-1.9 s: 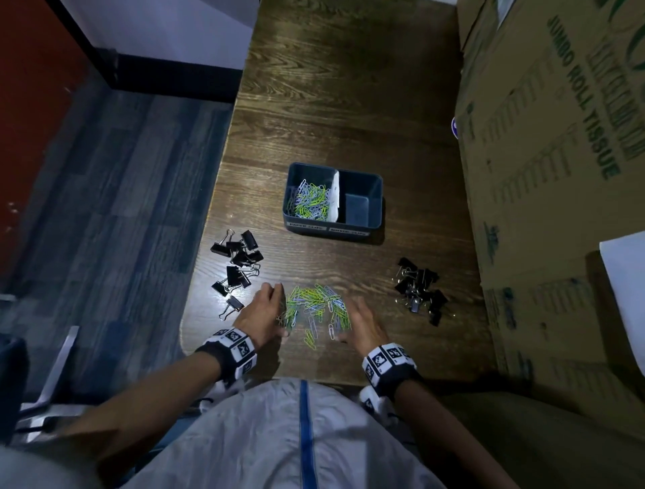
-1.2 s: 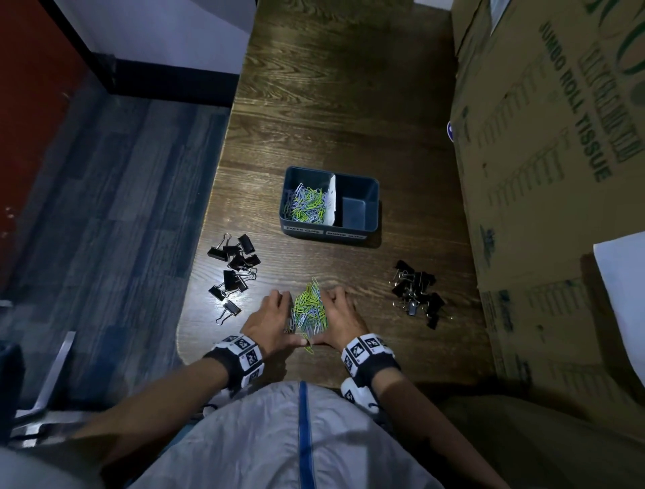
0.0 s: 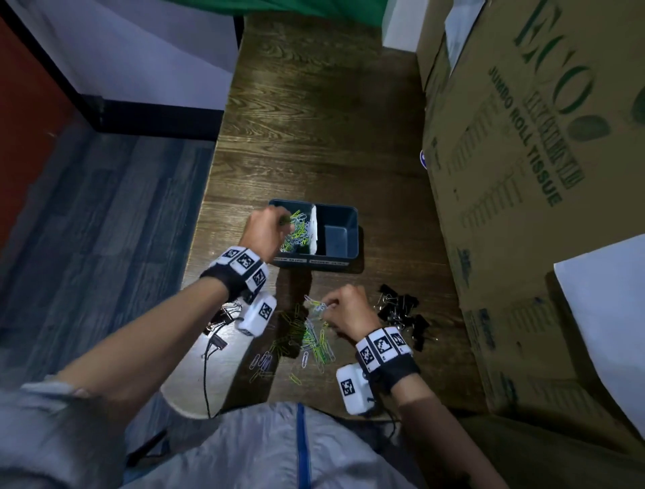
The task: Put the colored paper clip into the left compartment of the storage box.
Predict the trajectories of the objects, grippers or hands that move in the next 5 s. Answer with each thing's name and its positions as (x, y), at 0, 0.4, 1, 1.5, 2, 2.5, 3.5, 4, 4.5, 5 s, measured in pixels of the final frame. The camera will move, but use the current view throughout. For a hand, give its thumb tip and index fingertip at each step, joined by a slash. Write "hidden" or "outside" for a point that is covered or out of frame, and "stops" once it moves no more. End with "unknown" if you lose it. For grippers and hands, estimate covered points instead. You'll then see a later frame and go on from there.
pile of colored paper clips: (312, 338) (312, 338) (304, 338) (278, 356) (303, 347) (301, 342) (301, 334) stops
left hand: (292, 227)/(290, 219) (260, 302)/(264, 295) (272, 361)/(280, 339) (265, 372)/(259, 353) (274, 378)/(254, 369) (295, 363)/(274, 346) (279, 335)/(283, 337) (295, 239)/(292, 231) (270, 337)/(268, 315) (273, 353)/(270, 353)
right hand: (322, 314)/(321, 309) (305, 233)/(303, 229) (316, 337)/(314, 319) (295, 361)/(283, 335) (332, 374)/(332, 353) (314, 360)/(318, 338) (334, 339)/(315, 331) (318, 286)/(316, 283) (308, 256)/(307, 247) (333, 349)/(327, 351)

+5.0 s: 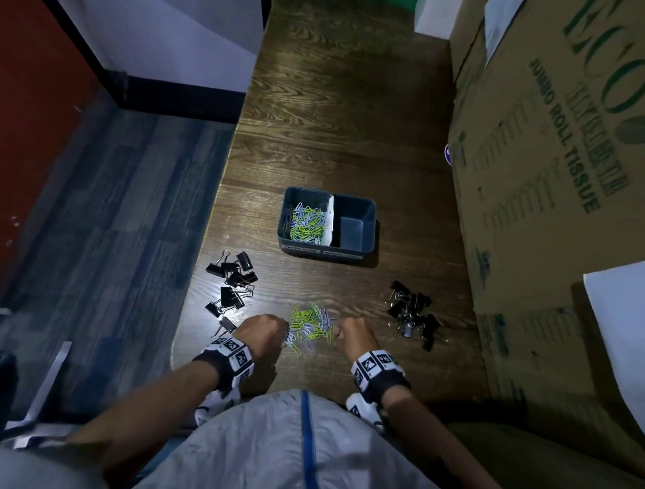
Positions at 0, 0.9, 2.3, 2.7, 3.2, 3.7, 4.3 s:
left hand: (281, 340)/(278, 340) (292, 342)/(304, 319) (279, 336)/(279, 319) (289, 343)/(285, 338) (303, 354)/(304, 306) (293, 327)/(299, 322) (308, 231)/(310, 226)
right hand: (341, 341)/(335, 343) (328, 338)/(321, 327) (336, 279)/(333, 274) (341, 335)/(324, 323) (313, 349)/(312, 313) (325, 331)/(316, 320) (331, 315)/(331, 308)

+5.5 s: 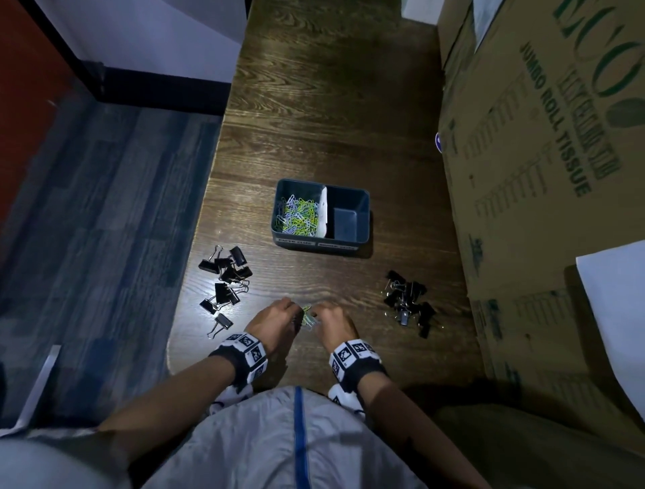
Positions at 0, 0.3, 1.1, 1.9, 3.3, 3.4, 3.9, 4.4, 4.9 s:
pile of colored paper clips: (306, 318) (301, 320) (310, 319) (297, 318) (303, 318) (303, 318) (305, 318) (294, 307) (308, 310)
left hand: (290, 328)/(301, 311) (273, 322)/(279, 316) (290, 329)/(295, 319) (297, 251)/(296, 250) (295, 321)/(290, 316) (295, 319)/(292, 313) (291, 324)/(290, 318) (283, 314)/(282, 317) (297, 231)/(297, 231)
right hand: (323, 324)/(309, 316) (323, 333)/(318, 314) (315, 324)/(310, 316) (330, 322)/(327, 326) (328, 335)/(331, 334) (326, 336)/(324, 337) (312, 325)/(306, 317) (321, 327)/(323, 326) (328, 299)/(331, 295)

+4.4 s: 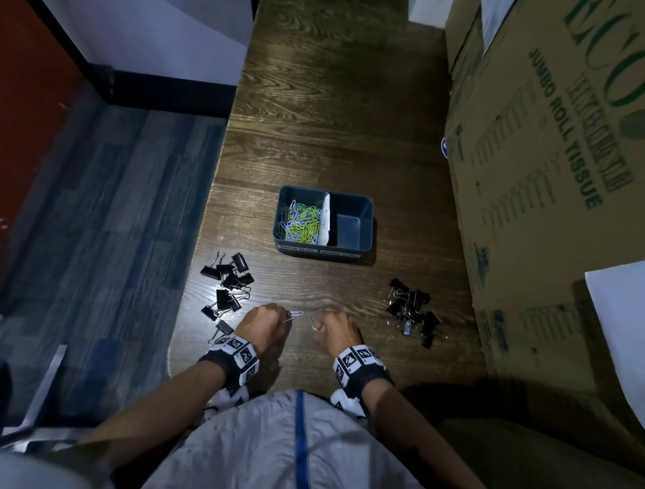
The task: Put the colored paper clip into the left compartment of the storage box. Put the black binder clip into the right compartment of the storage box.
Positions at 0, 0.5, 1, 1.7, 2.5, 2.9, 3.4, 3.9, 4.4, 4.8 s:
pile of colored paper clips: (295, 316) (308, 319) hidden hidden hidden hidden hidden hidden hidden hidden
bunch of black binder clips: (228, 289) (228, 289) (228, 289) (228, 289) (228, 289) (228, 289) (236, 280) (245, 280) (300, 309) (297, 308)
bunch of black binder clips: (411, 311) (411, 311) (411, 311) (411, 311) (411, 311) (411, 311) (411, 311) (403, 298) (333, 302) (349, 311)
left hand: (284, 322)/(283, 325) (298, 239)/(298, 239) (294, 296)/(295, 293) (292, 330)/(292, 327) (285, 322)/(284, 319) (295, 228)/(293, 227) (238, 272)/(229, 258) (258, 303)/(252, 263) (291, 328)/(302, 287) (240, 344)/(224, 298)
right hand: (322, 336)/(324, 335) (330, 308)/(332, 305) (311, 229)/(317, 216) (324, 323)/(325, 322) (323, 332)/(319, 325) (323, 285)/(321, 287) (354, 231)/(351, 227) (387, 307)/(415, 289) (324, 314)/(334, 290) (397, 318)/(434, 319)

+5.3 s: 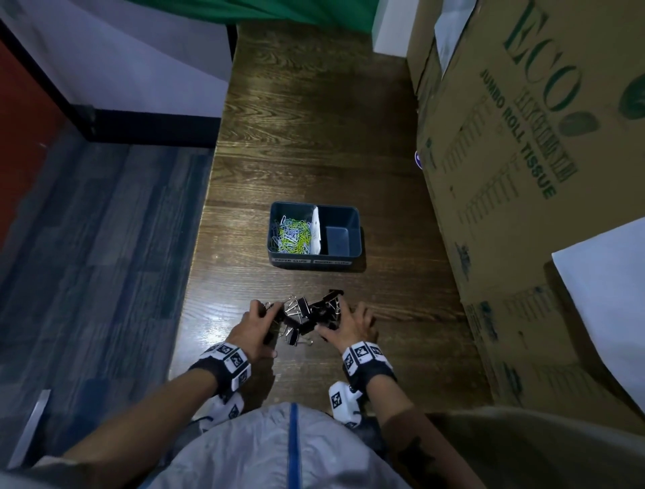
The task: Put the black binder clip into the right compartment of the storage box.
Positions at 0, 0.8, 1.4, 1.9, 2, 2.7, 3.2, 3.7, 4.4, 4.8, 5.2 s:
bunch of black binder clips: (292, 319) (306, 322) (301, 323) (308, 320) (310, 314) (310, 312) (320, 310) (316, 314) stops
bunch of black binder clips: (324, 312) (327, 321) (323, 321) (326, 322) (328, 319) (327, 311) (340, 314) (344, 317) (329, 318) (325, 314) (341, 322)
left hand: (276, 359)/(281, 300) (294, 337)/(297, 294) (296, 367)/(296, 293) (309, 339)/(309, 299) (314, 323)/(306, 285) (304, 317)/(313, 289) (306, 300)/(324, 294) (333, 240)/(343, 232) (309, 328)/(313, 283) (302, 321)/(310, 290) (301, 308)/(303, 297)
right hand: (316, 328)/(341, 296) (329, 316)/(330, 293) (338, 362)/(323, 294) (331, 332)/(326, 300) (332, 326)/(334, 297) (329, 323)/(329, 294) (347, 309)/(342, 295) (356, 267)/(365, 275) (330, 329)/(336, 288) (325, 320)/(327, 298) (339, 304)/(340, 296)

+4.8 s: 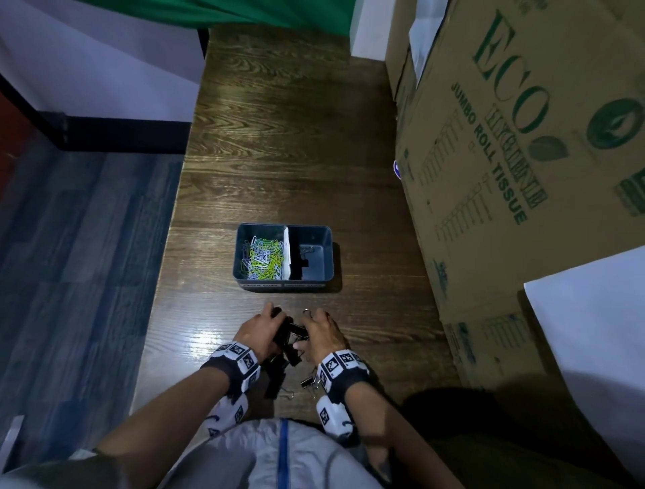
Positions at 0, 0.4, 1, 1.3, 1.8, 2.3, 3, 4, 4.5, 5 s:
bunch of black binder clips: (280, 345) (281, 346) (284, 354) (284, 354) (258, 358) (275, 347) (284, 356) (264, 353) (276, 348) (277, 349)
bunch of black binder clips: (297, 341) (312, 351) (312, 357) (312, 357) (294, 355) (295, 347) (316, 341) (304, 355) (297, 352) (304, 340)
left hand: (274, 348)/(283, 314) (272, 336)/(274, 324) (296, 297)/(297, 290) (303, 271)/(306, 256) (232, 398)/(254, 322) (269, 358)/(282, 322) (306, 315)/(303, 291) (231, 387)/(256, 320) (263, 364)/(282, 317) (268, 338)/(269, 329)
right hand: (298, 346)/(301, 322) (312, 331)/(313, 321) (316, 262)/(323, 251) (319, 304)/(317, 295) (317, 384)/(303, 324) (303, 354)/(303, 326) (318, 347)/(325, 340) (333, 387)/(326, 338) (313, 363)/(301, 326) (318, 349)/(316, 340)

